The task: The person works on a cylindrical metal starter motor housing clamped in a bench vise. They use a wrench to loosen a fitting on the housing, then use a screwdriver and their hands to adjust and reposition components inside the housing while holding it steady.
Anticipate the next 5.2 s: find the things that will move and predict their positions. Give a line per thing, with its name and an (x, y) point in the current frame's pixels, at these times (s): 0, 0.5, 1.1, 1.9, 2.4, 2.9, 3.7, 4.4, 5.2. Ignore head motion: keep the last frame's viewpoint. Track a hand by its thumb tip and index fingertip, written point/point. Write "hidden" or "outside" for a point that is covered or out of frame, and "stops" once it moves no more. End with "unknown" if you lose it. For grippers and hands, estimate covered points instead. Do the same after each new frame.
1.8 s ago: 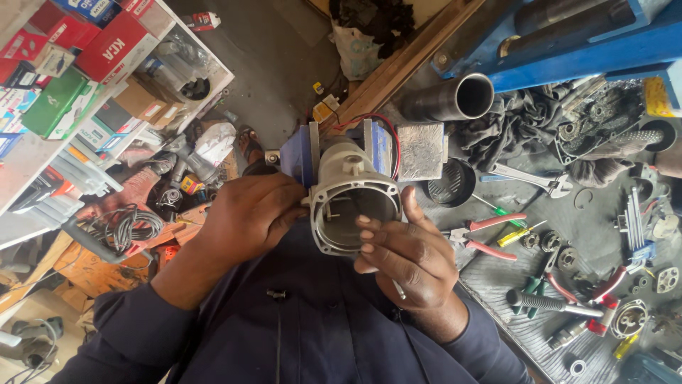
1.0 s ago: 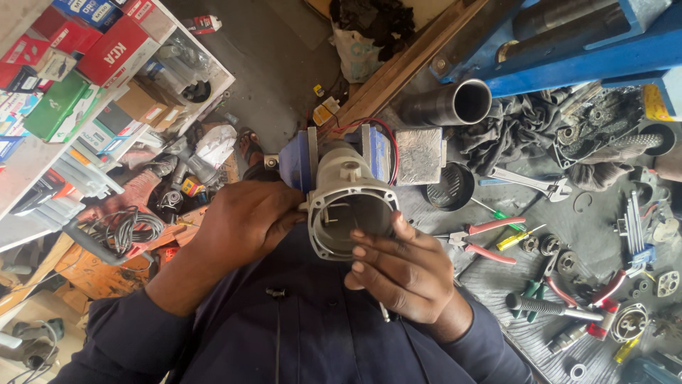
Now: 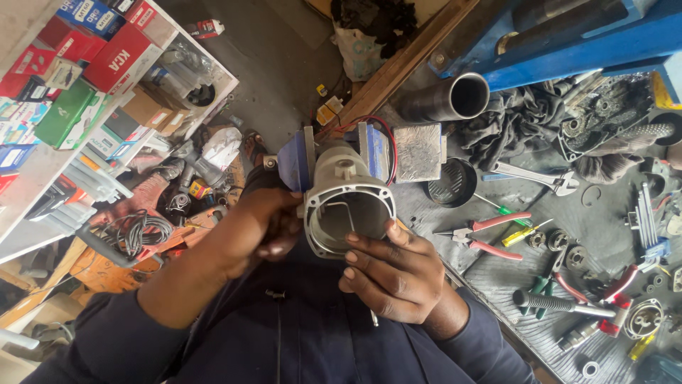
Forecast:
L-shaped silver hex key: (359, 259) (359, 259) (382, 263) (364, 257) (359, 259) (360, 258) (362, 256) (362, 257) (377, 267)
left hand: (298, 193)/(294, 225) (299, 202)/(292, 217) (295, 203)/(299, 219) (296, 218)/(296, 199) (300, 216)/(297, 201) (299, 217)/(294, 204) (294, 202)/(290, 223) (295, 195)/(291, 211) (291, 188)/(290, 227)
right hand: (337, 277)/(352, 272) (338, 276)/(352, 272) (356, 278)/(373, 269) (338, 269)/(355, 258) (334, 275)/(350, 266) (335, 276)/(351, 265) (340, 276)/(354, 264) (339, 279)/(353, 268) (347, 285)/(358, 271)

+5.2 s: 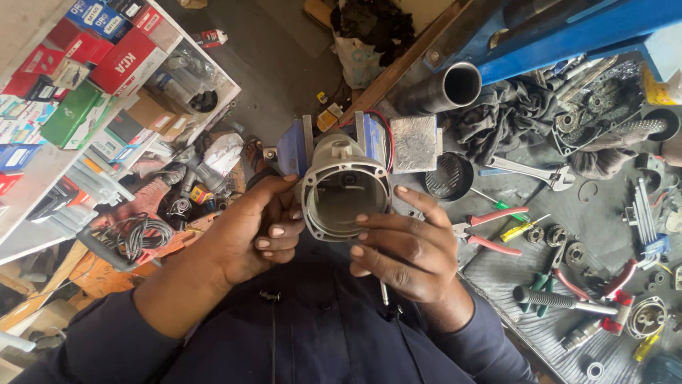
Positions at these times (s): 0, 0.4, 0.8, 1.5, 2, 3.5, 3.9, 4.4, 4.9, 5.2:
L-shaped silver hex key: (373, 247) (379, 264) (415, 270) (386, 242) (384, 231) (353, 230) stops
left hand: (290, 177)/(288, 214) (295, 175)/(295, 220) (294, 209)/(284, 192) (290, 187)/(288, 198) (294, 207)/(292, 185) (294, 208)/(292, 186) (296, 198)/(291, 190) (293, 191)/(292, 187) (289, 197)/(290, 176) (292, 178)/(292, 209)
right hand: (344, 266)/(354, 251) (354, 289)/(369, 283) (407, 306)/(416, 278) (376, 257)/(393, 236) (383, 250)/(388, 230) (350, 261)/(350, 266) (354, 260)/(357, 263) stops

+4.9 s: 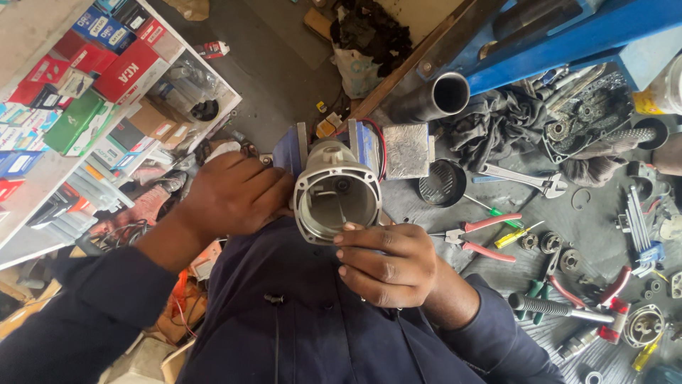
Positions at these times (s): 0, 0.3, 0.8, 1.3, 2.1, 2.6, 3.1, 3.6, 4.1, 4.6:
L-shaped silver hex key: (347, 233) (347, 232) (356, 230) (357, 227) (350, 227) (346, 229) (353, 215) (351, 216) (350, 214) (353, 223)
left hand: (284, 202)/(285, 182) (286, 184)/(287, 214) (286, 208)/(282, 190) (274, 196)/(273, 188) (287, 211)/(288, 190) (287, 210)/(286, 192) (289, 210)/(285, 193) (291, 201)/(281, 209) (293, 207)/(286, 183) (277, 167)/(283, 220)
right hand: (348, 269)/(347, 269) (349, 266)/(348, 272) (352, 262)/(357, 257) (353, 260)/(359, 257) (345, 259)/(349, 259) (340, 263)/(343, 266) (364, 215)/(352, 209) (355, 231)/(352, 227) (362, 234)/(354, 230) (354, 243)/(357, 244)

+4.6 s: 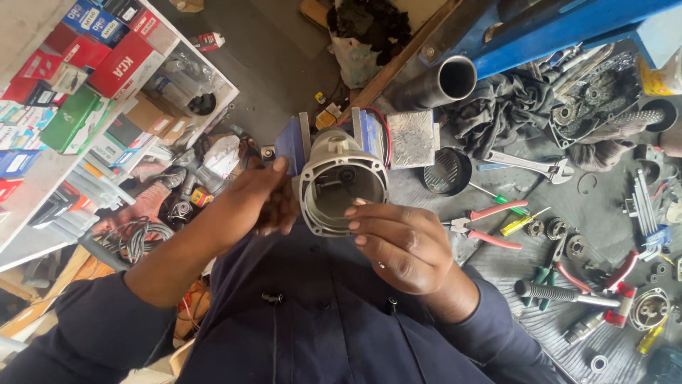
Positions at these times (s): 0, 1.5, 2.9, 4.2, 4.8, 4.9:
left hand: (279, 159)/(287, 212) (290, 205)/(285, 191) (296, 200)/(284, 179) (295, 195)/(291, 189) (293, 198)/(290, 184) (291, 211)/(292, 174)
right hand: (361, 234)/(364, 235) (365, 236)/(364, 240) (347, 252)/(354, 250) (353, 253)/(359, 253) stops

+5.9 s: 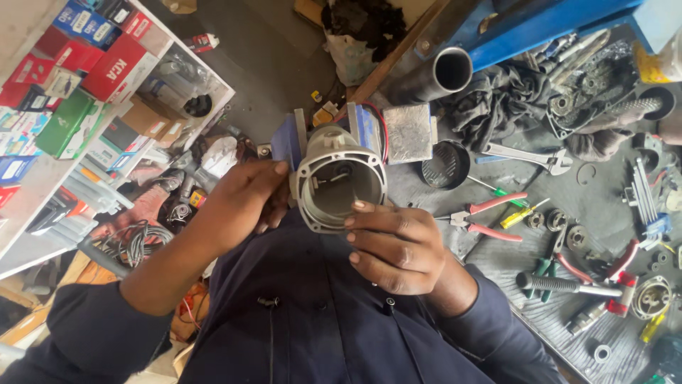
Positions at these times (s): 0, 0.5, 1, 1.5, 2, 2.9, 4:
left hand: (282, 167)/(281, 203) (284, 168)/(279, 198) (287, 185)/(291, 192) (285, 194)/(285, 179) (291, 205)/(294, 186) (293, 202)/(286, 182) (293, 203)/(290, 182)
right hand: (354, 251)/(359, 253) (357, 265)/(367, 262) (349, 246)/(356, 247) (359, 232)/(365, 244) (371, 231)/(375, 242) (351, 238)/(357, 239) (348, 255)/(356, 259)

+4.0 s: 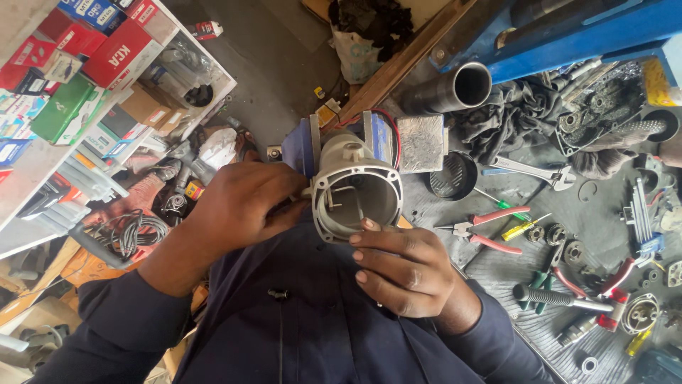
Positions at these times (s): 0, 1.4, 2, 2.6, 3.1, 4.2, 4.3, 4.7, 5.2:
L-shaped silver hex key: (363, 226) (363, 227) (362, 227) (383, 229) (376, 217) (377, 223) (374, 221) (371, 223) (367, 226)
left hand: (302, 209)/(301, 188) (300, 210)/(300, 180) (298, 173)/(288, 211) (307, 198)/(303, 189) (303, 203)/(305, 210) (298, 208)/(293, 196) (299, 209)/(296, 193) (298, 210)/(289, 198) (296, 185)/(288, 208)
right hand: (359, 267)/(367, 273) (362, 269)/(363, 275) (359, 271)/(359, 277) (373, 251)/(375, 252) (384, 210)/(379, 214) (385, 219)/(379, 222) (380, 219)/(375, 223) (375, 223)/(372, 228) (364, 244)/(363, 246)

